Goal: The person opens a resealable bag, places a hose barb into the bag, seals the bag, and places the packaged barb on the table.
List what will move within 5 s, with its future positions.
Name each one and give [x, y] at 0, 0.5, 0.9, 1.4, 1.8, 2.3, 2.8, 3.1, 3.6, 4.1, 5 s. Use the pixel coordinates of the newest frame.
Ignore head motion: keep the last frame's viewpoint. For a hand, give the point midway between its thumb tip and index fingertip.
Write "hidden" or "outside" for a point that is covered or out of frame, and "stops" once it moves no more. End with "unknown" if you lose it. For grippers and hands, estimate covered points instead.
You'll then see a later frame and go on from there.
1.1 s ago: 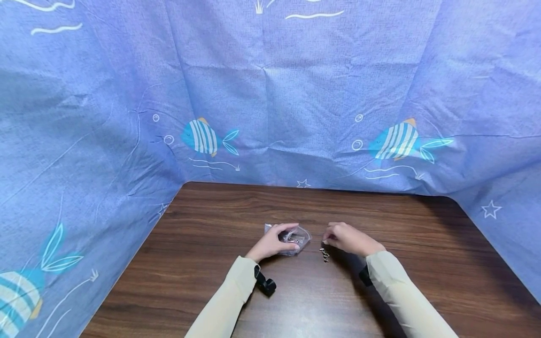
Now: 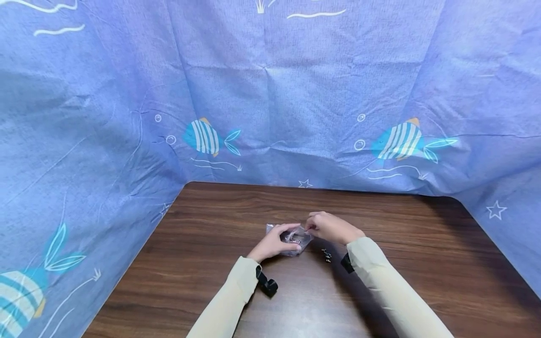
small metal hose barb: [324, 250] [324, 250] [324, 250] [324, 250] [323, 249] [322, 249] [322, 249] [321, 248] [320, 245] [316, 240] [305, 233]
right hand: [308, 234] [306, 235] [311, 240] [322, 247] [325, 251] [325, 250] [324, 250] [324, 250] [324, 247] [320, 241] [309, 237]

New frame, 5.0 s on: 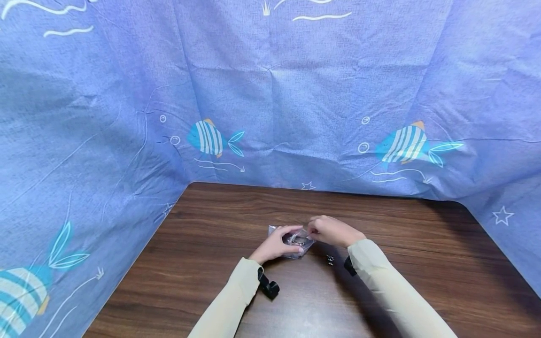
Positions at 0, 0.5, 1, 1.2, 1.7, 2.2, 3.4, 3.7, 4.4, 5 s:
small metal hose barb: [329, 256] [329, 256] [329, 256] [329, 256] [328, 256] [327, 255] [325, 249] [322, 244] [314, 236] [307, 234]
right hand: [312, 239] [309, 240] [315, 244] [320, 247] [328, 256] [332, 256] [328, 252] [326, 245] [316, 238] [310, 238]

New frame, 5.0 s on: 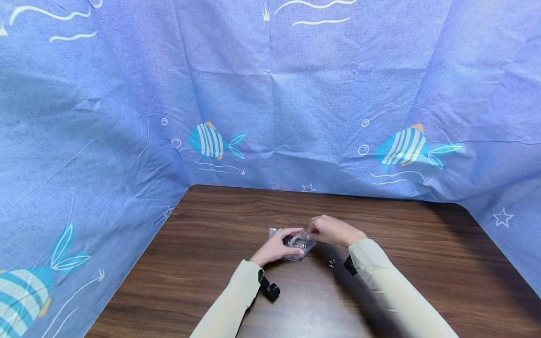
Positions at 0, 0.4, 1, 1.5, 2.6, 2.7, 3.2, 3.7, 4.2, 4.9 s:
small metal hose barb: [332, 261] [332, 261] [332, 261] [331, 261] [332, 260] [332, 261] [333, 258] [332, 255] [329, 247] [319, 239]
right hand: [310, 240] [312, 243] [323, 249] [332, 259] [335, 263] [335, 262] [338, 259] [337, 256] [334, 249] [322, 241]

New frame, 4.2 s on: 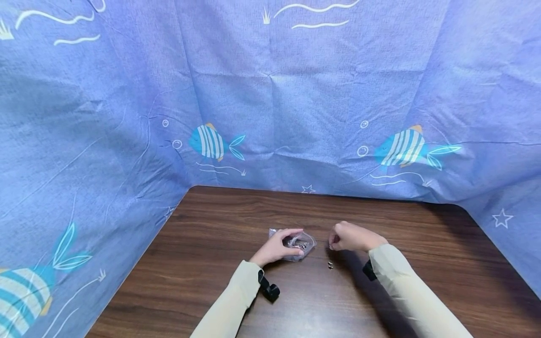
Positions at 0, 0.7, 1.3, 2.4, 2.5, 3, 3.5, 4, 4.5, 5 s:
small metal hose barb: [329, 248] [318, 239] [308, 234] hidden hidden hidden hidden hidden hidden hidden
right hand: [334, 249] [322, 241] [311, 238] [309, 240] [311, 242] [324, 252] [331, 261] stops

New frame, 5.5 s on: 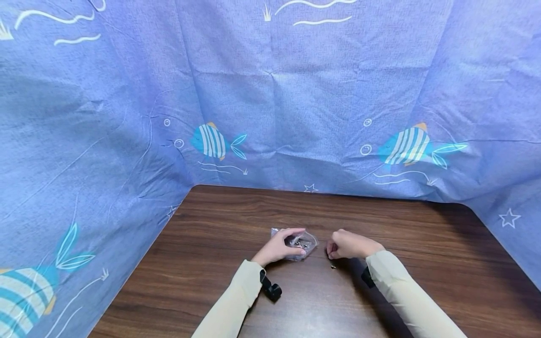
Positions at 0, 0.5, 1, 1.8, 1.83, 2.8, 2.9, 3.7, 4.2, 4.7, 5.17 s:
small metal hose barb: [328, 256] [323, 247] [315, 237] [309, 235] [309, 236] hidden hidden hidden hidden hidden hidden
right hand: [332, 258] [326, 249] [318, 240] [312, 239] [311, 239] [321, 245] [324, 247] [335, 266] [336, 269] [336, 268] [336, 265]

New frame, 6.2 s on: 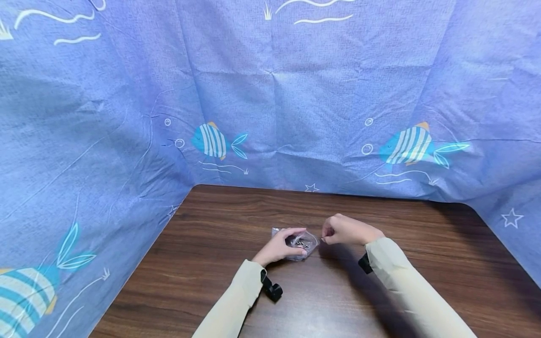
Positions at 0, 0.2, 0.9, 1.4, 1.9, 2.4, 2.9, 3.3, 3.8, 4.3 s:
small metal hose barb: [321, 239] [319, 237] [310, 235] hidden hidden hidden hidden hidden hidden hidden
left hand: [307, 242] [307, 242] [307, 242] [307, 242] [307, 239] [303, 230] [306, 235] [306, 233] [304, 230] [300, 224]
right hand: [327, 243] [325, 241] [313, 238] [311, 239] [311, 239] [313, 249] [309, 260] [310, 259] [312, 253] [323, 240]

